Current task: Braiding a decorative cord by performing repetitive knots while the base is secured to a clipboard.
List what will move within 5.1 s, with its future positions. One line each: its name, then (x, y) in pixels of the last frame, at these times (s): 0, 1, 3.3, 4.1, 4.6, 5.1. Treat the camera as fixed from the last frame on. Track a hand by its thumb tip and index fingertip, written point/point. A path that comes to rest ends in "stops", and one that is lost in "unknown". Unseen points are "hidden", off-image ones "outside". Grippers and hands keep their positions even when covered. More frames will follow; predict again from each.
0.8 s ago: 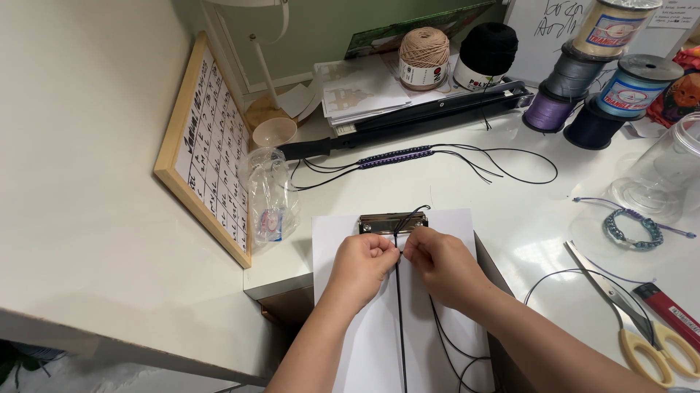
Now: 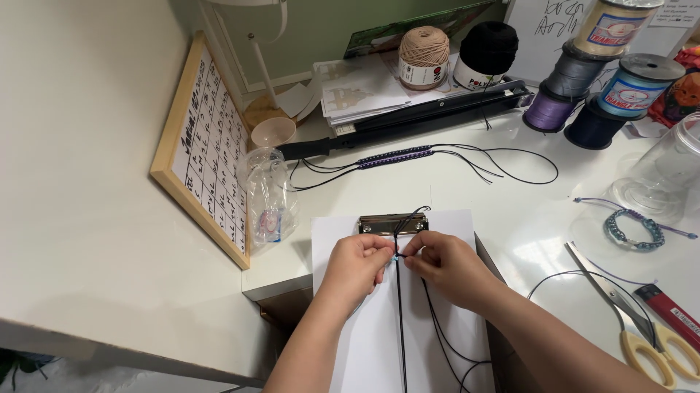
light blue cord: (394, 260) (395, 260) (353, 294) stops
black cord: (437, 325) (437, 326) (424, 283) (423, 296) (431, 307) (430, 314)
left hand: (387, 255)/(396, 250) (389, 267)/(395, 264) unknown
right hand: (413, 265)/(409, 264) (408, 265)/(403, 262) (414, 272)/(416, 270) (414, 281)/(423, 286) (412, 280)/(422, 282) (413, 285)/(418, 271)

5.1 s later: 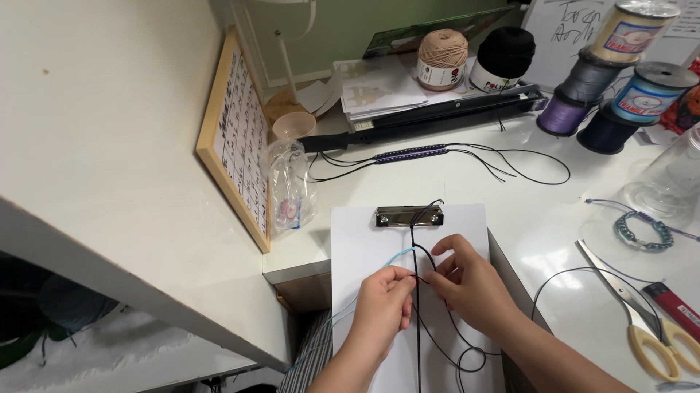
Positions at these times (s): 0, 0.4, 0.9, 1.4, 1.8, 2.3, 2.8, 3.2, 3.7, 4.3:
clipboard with white paper: (413, 302) (413, 302) (413, 302) (420, 287) (447, 279) (406, 321) (369, 369) (289, 370) (298, 333) (305, 336)
light blue cord: (357, 295) (357, 295) (357, 295) (374, 290) (373, 311) outside outside outside outside outside
black cord: (443, 306) (439, 301) (439, 301) (450, 302) (501, 304) outside outside outside outside outside
left hand: (410, 280)/(417, 282) (382, 297)/(378, 283) (317, 285)/(330, 285) (320, 276)/(332, 276) (287, 303)/(307, 280) outside outside outside outside outside
right hand: (429, 275)/(434, 263) (449, 254)/(455, 244) (486, 241)/(494, 217) (543, 257)/(556, 229) (614, 340)/(568, 297) outside outside outside outside outside

